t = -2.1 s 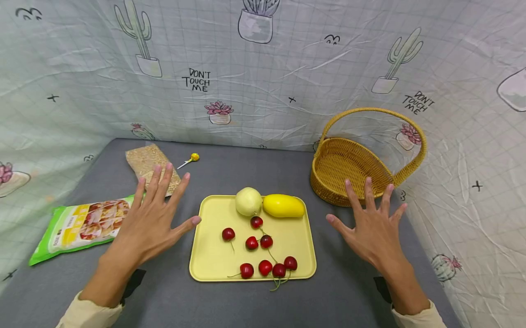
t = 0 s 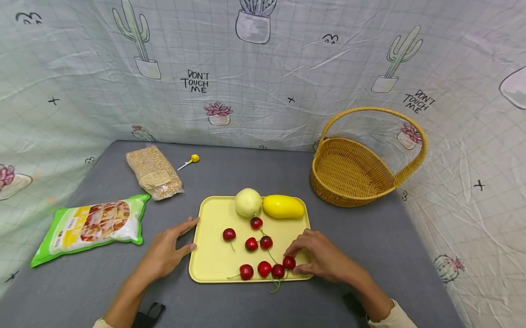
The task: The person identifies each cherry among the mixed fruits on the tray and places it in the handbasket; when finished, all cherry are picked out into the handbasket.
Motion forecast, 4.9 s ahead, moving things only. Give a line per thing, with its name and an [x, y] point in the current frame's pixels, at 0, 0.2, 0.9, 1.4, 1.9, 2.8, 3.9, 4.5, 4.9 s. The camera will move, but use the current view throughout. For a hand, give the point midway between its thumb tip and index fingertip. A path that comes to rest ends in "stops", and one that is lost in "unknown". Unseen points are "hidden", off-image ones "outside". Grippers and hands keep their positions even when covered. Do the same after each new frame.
dark red cherry: [289, 262] [290, 257] [294, 232] [307, 206] [325, 179] [335, 161] [330, 168] stops
right hand: [287, 266] [288, 261] [294, 236] [307, 210] [325, 181] [335, 162] [331, 169] [330, 170] [333, 164]

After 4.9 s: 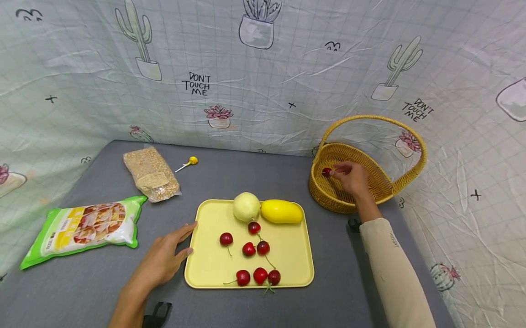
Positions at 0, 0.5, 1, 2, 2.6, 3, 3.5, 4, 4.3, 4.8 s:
red cherry: [263, 248] [263, 248] [263, 248] [263, 248] [263, 248] [263, 247] [266, 239] [277, 220] [289, 206] [310, 185]
right hand: [332, 169] [335, 159] [321, 169] [277, 226] [262, 248] [259, 251] [262, 242] [275, 224] [287, 209] [309, 187]

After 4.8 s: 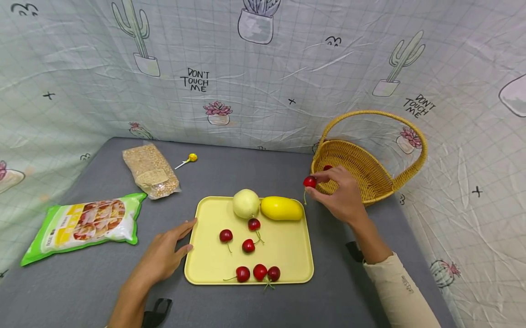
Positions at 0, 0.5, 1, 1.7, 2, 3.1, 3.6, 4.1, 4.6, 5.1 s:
red cherry: [310, 182] [327, 168] [335, 163] [337, 168] [335, 171] stops
right hand: [309, 185] [326, 167] [334, 163] [336, 168] [334, 171] [340, 158] [327, 162] [298, 183] [274, 209] [260, 225]

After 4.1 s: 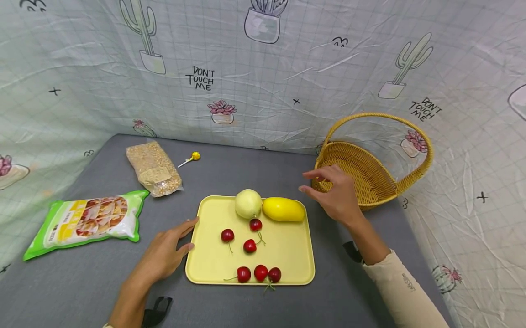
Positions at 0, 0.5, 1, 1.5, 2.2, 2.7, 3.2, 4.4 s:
red cherry: [256, 224] [256, 224] [256, 224] [256, 225] [262, 232] [266, 223] [269, 216] [286, 199]
right hand: [301, 183] [277, 209] [262, 225] [253, 230] [257, 236] [261, 227] [266, 219] [282, 201]

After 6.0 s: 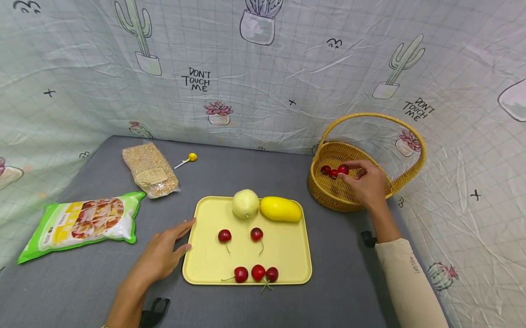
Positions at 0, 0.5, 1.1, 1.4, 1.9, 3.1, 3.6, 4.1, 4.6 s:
right hand: [341, 169] [345, 170] [343, 173] [342, 174] [342, 170] [285, 211] [265, 235] [255, 242] [253, 243]

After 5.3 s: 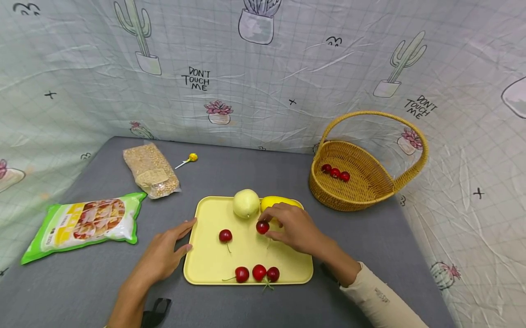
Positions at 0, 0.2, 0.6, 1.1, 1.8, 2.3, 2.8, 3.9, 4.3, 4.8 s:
red cherry: [262, 227] [267, 220] [285, 199] [305, 186] [327, 177] [338, 172] [351, 172] [356, 178] [355, 180] [355, 183]
right hand: [260, 230] [265, 223] [284, 202] [304, 189] [327, 179] [338, 173] [350, 172] [356, 179] [356, 180] [354, 174]

